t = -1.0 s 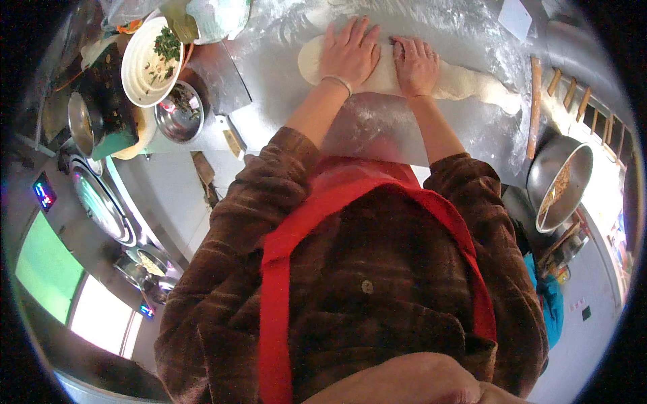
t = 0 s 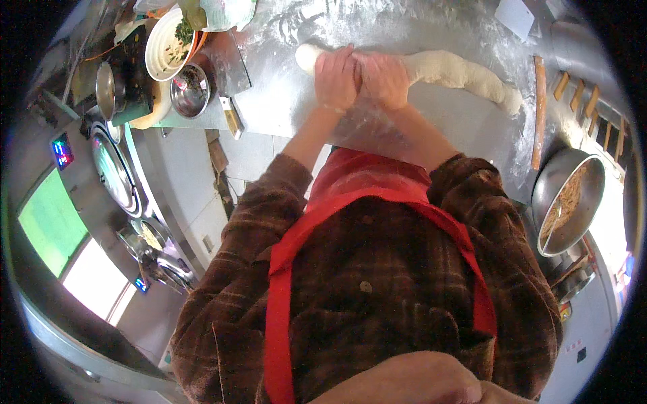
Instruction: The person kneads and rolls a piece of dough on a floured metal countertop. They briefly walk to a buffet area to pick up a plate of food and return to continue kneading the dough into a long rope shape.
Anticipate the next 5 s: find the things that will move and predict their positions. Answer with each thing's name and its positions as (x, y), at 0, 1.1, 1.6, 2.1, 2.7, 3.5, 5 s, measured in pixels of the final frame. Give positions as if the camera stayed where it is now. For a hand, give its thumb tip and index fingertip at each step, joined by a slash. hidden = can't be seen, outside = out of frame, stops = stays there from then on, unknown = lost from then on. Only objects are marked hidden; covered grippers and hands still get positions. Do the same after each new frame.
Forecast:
long rope of dough: (412, 69) (385, 61) (396, 55) (412, 52) (412, 61) (421, 62) (442, 56)
left hand: (358, 67)/(355, 53) (323, 64)/(334, 53) (326, 7)/outside (345, 4)/outside (349, 7)/outside (382, 18)/(386, 12) (507, 56)/(511, 38)
right hand: (364, 65)/(358, 54) (352, 46)/(358, 39) (353, 25)/(360, 21) (346, 14)/(350, 15) (506, 62)/(507, 60) (486, 109)/(504, 106) (511, 83)/(522, 75)

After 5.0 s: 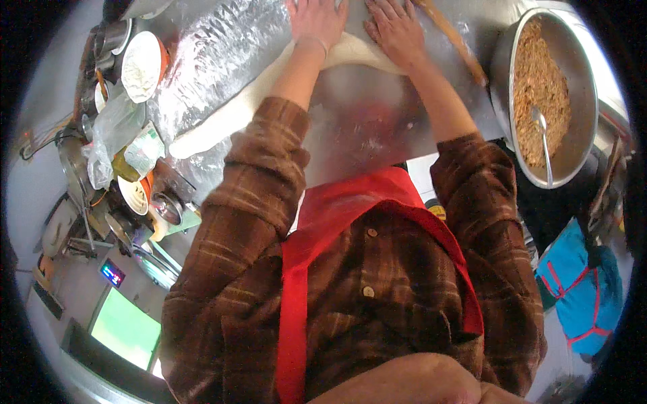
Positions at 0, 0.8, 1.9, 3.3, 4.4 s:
long rope of dough: (281, 73) (289, 74) (280, 115) (288, 69) (299, 52)
left hand: (339, 5)/outside (360, 42)/(351, 16) (323, 127)/(316, 104) (313, 49)/(299, 24) (307, 50)/(292, 24)
right hand: (367, 25)/(369, 6) (379, 42)/(381, 20) (348, 120)/(340, 103) (345, 38)/(346, 13) (327, 26)/(333, 5)

